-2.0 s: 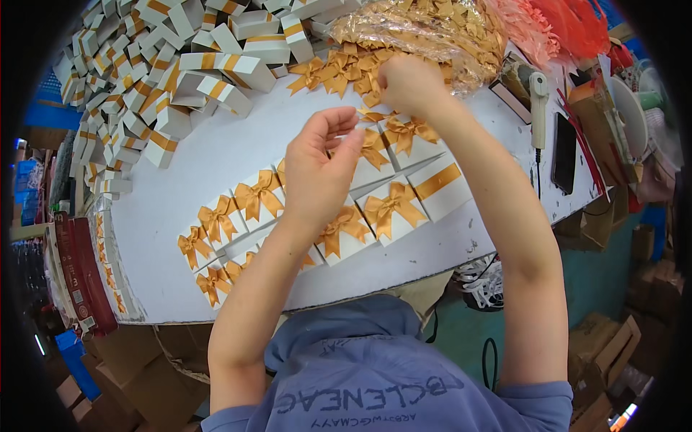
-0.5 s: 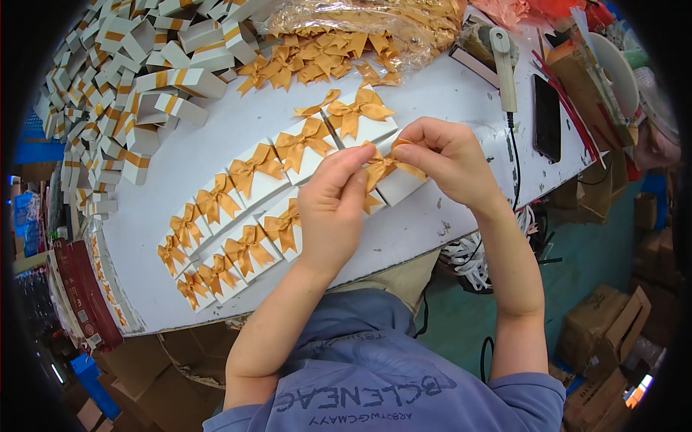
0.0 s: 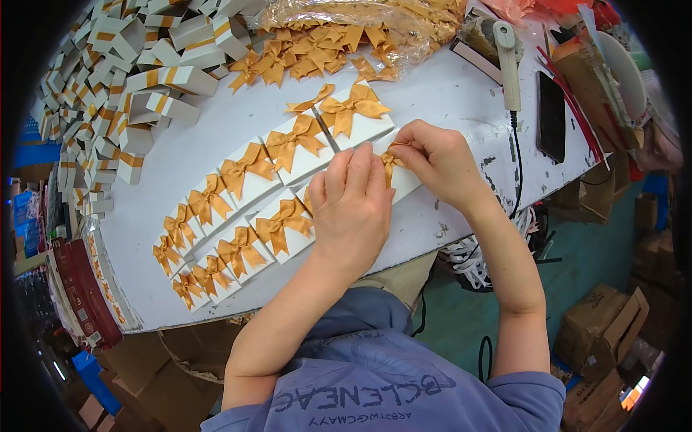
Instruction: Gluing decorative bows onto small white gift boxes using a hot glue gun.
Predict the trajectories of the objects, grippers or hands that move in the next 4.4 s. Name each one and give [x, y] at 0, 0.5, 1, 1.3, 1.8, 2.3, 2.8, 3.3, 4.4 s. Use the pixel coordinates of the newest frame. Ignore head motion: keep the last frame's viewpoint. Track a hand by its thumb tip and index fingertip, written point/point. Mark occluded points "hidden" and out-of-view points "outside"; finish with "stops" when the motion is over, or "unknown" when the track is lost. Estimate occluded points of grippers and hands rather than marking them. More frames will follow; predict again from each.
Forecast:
white box with gold bow: [168, 256] [168, 256] [168, 256] [168, 256] [171, 251] [176, 243] [164, 270] [123, 254] [101, 249]
white box with gold band: [400, 178] [398, 177] [386, 168] stops
left hand: [385, 195]/[379, 161] [394, 207]/[385, 165] [394, 247]/[383, 197] [218, 263]/[181, 234] [212, 239]/[184, 207] [197, 255]/[170, 223] [171, 280]/[147, 265] [129, 259]/[114, 251] [271, 237]/[231, 186]
right hand: [395, 148]/[401, 144] [403, 191]/[398, 147] [409, 188]/[408, 131] [294, 238]/[263, 181] [212, 248]/[190, 196] [206, 264]/[179, 215] [213, 298]/[187, 261] [213, 297]/[188, 258] [265, 180]/[253, 123]

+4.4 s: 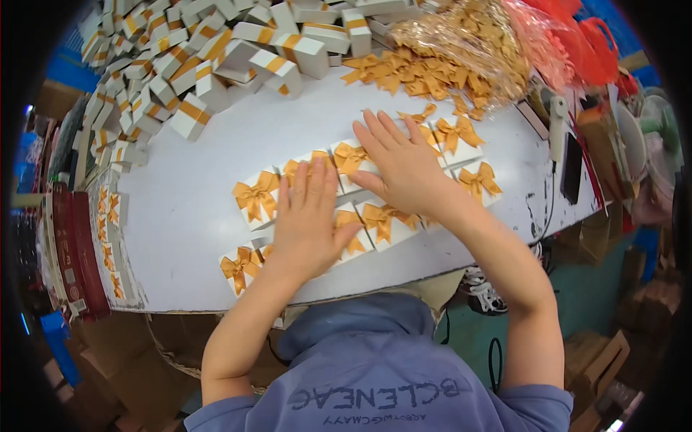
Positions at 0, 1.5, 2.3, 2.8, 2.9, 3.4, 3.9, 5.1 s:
left hand: [355, 228]/[328, 169] [156, 298]/[136, 287] [132, 227]/[113, 211] [126, 183]/[114, 176] [113, 164]/[109, 159] [105, 142]/[115, 146] [163, 150]/[159, 150] [172, 124]/[176, 119]
right hand: [363, 172]/[367, 118] [250, 357]/[224, 321] [293, 266]/[274, 242] [294, 269]/[276, 249] [295, 267]/[278, 248] [293, 276]/[275, 260] [263, 264]/[236, 243] [284, 190]/[268, 150]

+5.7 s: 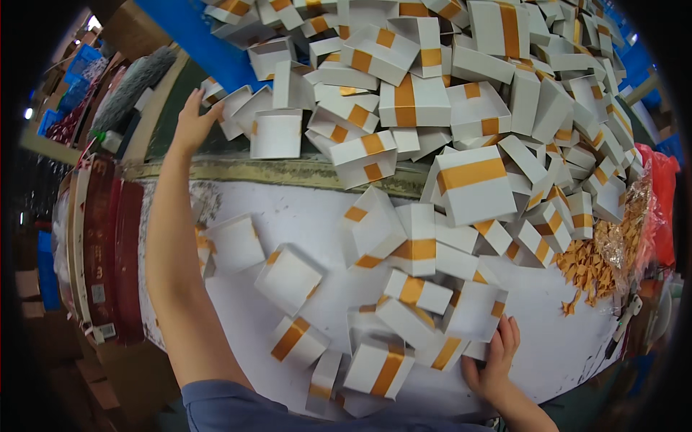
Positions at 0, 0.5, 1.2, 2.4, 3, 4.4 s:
white box with gold band: hidden hidden hidden [412, 416] [416, 410] [399, 407]
white box with gold band: hidden hidden hidden [466, 372] [457, 390] [429, 391]
white box with gold band: hidden hidden hidden [495, 315] [500, 315] [474, 385]
white box with gold band: hidden hidden hidden [530, 326] [523, 370] [514, 385]
left hand: [220, 100]/[202, 88] [254, 123]/[256, 122] [276, 254]/[267, 229] [415, 429]/[420, 394] [477, 331]/[496, 303] [405, 414]/[404, 378]
right hand: [470, 355]/[492, 328] [469, 350]/[487, 323] [375, 415]/[360, 410] [464, 407]/[491, 375] [520, 378]/[531, 357] [523, 382]/[556, 348]

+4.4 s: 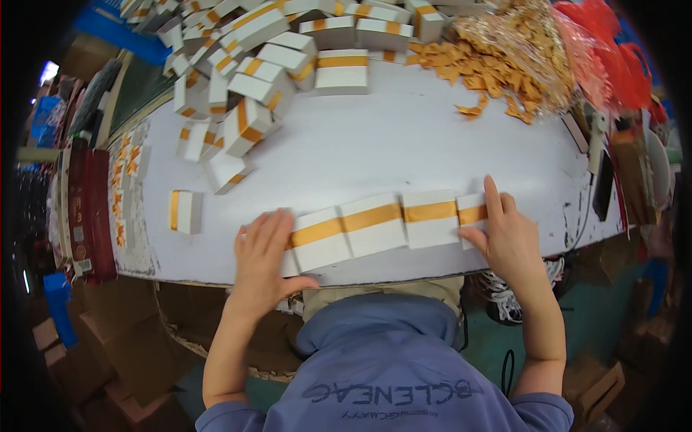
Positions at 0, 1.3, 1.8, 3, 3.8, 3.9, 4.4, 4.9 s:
white box with gold band: [281, 255] [233, 264] stops
white box with gold band: [319, 239] [272, 254] stops
white box with gold band: [373, 225] [321, 240] stops
white box with gold band: [430, 218] [376, 228] stops
white box with gold band: [474, 219] hidden hidden [431, 221] stops
white box with gold band: hidden hidden hidden [172, 211] [173, 228] [173, 213] [193, 191] [269, 175]
white box with gold band: hidden [200, 140] [205, 184] [205, 183] [205, 183] [205, 183] [215, 177] [304, 164]
white box with gold band: hidden [235, 128] [244, 111] [255, 150] [255, 150] [255, 150] [244, 156] [353, 145]
white box with gold band: hidden hidden [350, 123] [332, 115] [328, 122] [318, 127] [308, 151] [412, 150]
white box with gold band: hidden [333, 69] [333, 69] [333, 69] [333, 69] [333, 69] [345, 80] [453, 132]
left hand: [310, 281]/[277, 216] [207, 160]/[195, 148] [189, 193]/[175, 180] [174, 218]/[145, 213] [176, 240]/[152, 199] [179, 235]/[161, 183] [216, 215]/[195, 162] [292, 200]/[276, 141]
right hand: [465, 232]/[493, 177] [251, 150]/[271, 110] [266, 137]/[267, 106] [338, 142]/[310, 97] [339, 134]/[310, 102] [335, 134]/[293, 107] [371, 96]/[367, 66] [450, 124]/[444, 112]

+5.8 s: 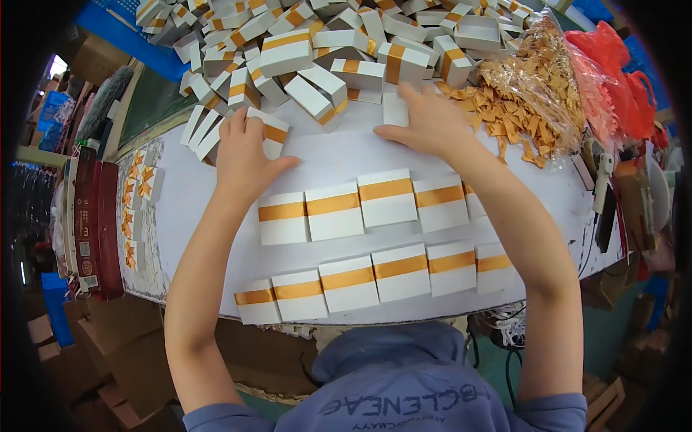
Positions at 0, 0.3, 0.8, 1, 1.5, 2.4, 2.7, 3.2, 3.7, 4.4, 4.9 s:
hot glue gun: [603, 178] [603, 178] [603, 178] [603, 178] [603, 178] [603, 178] [603, 178] [603, 178] [603, 178] [603, 178] [619, 183]
white box with gold band: [257, 301] [257, 301] [257, 301] [257, 301] [257, 301] [270, 300] [328, 296] [320, 303] stops
white box with gold band: [299, 295] [299, 295] [299, 295] [299, 295] [299, 295] [307, 293] [368, 290] stops
white box with gold band: [348, 284] [348, 284] [348, 284] [348, 284] [348, 284] [356, 283] [420, 277] [426, 277] stops
white box with gold band: [401, 272] [401, 272] [401, 272] [401, 272] [401, 272] [411, 273] [469, 266] stops
white box with gold band: [452, 268] [452, 268] [452, 268] [452, 268] [452, 268] [455, 265] [506, 257] stops
white box with gold band: [494, 268] [494, 268] [494, 268] [494, 268] [494, 268] [489, 259] [532, 248] [540, 254] stops
white box with gold band: [283, 217] [283, 217] [264, 229] [258, 244] [263, 245] [299, 235] [362, 230] stops
white box with gold band: [334, 211] [334, 211] [308, 219] [302, 233] [308, 236] [347, 224] [413, 219] [420, 219] stops
white box with gold band: [387, 198] [387, 198] [358, 203] [351, 216] [361, 218] [399, 208] [461, 203] [467, 205] stops
white box with gold band: [441, 202] [441, 202] [412, 209] [407, 220] [417, 222] [451, 213] [504, 209] stops
white box with gold band: [474, 198] [474, 198] [461, 198] [454, 205] [464, 208] [494, 199] [535, 198] [538, 205] stops
white box with gold band: [265, 133] [214, 188] [223, 228] [221, 242] [225, 247] [252, 246] [309, 243] [316, 248] stops
white box with gold band: [398, 110] [512, 129] [497, 197] [492, 200] [508, 201] [462, 105] [462, 105] [462, 105] [398, 125] [377, 101] [389, 120]
left hand: [283, 154]/[262, 130] [228, 203]/[201, 156] [226, 225]/[218, 203] [224, 240]/[217, 217] [227, 251]/[219, 225] [267, 279]/[256, 237] [314, 273]/[306, 236] [448, 159]/[470, 123] [403, 154]/[408, 104] [441, 134]/[449, 112] [381, 276]/[396, 219]
right hand: [388, 136]/[403, 97] [516, 159]/[505, 91] [518, 218]/[493, 161] [505, 223]/[484, 165] [516, 228]/[502, 168] [466, 263]/[478, 216] [510, 253]/[523, 210] [506, 144]/[526, 113] [494, 116]/[495, 109] [590, 180]/[608, 172] [602, 189]/[607, 185]

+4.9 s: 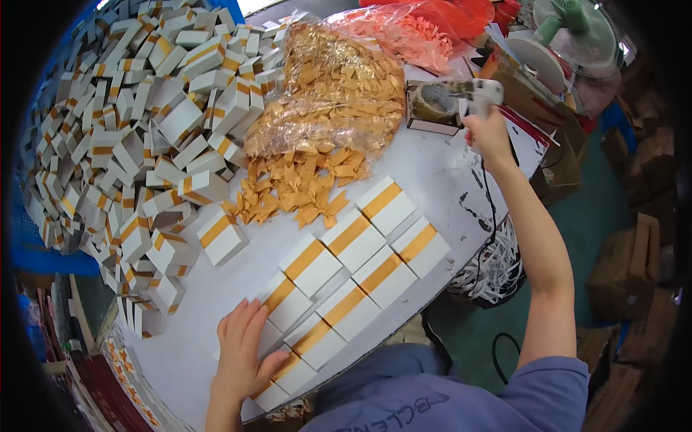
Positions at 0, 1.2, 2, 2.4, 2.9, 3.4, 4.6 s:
hot glue gun: [478, 97] [279, 340] [319, 322] [351, 292] [380, 251] [422, 238] [359, 316]
left hand: [285, 352]/[263, 310] [260, 365]/[222, 345] [313, 373]/[281, 351] [333, 365]/[302, 339] [357, 345]/[328, 315] [387, 324]/[361, 289] [336, 409]/[322, 407]
right hand: [463, 119]/[470, 109] [294, 364]/[291, 353] [336, 342]/[321, 326] [363, 318]/[357, 302] [388, 284]/[380, 267] [423, 271]/[417, 254] [379, 359]/[350, 342]

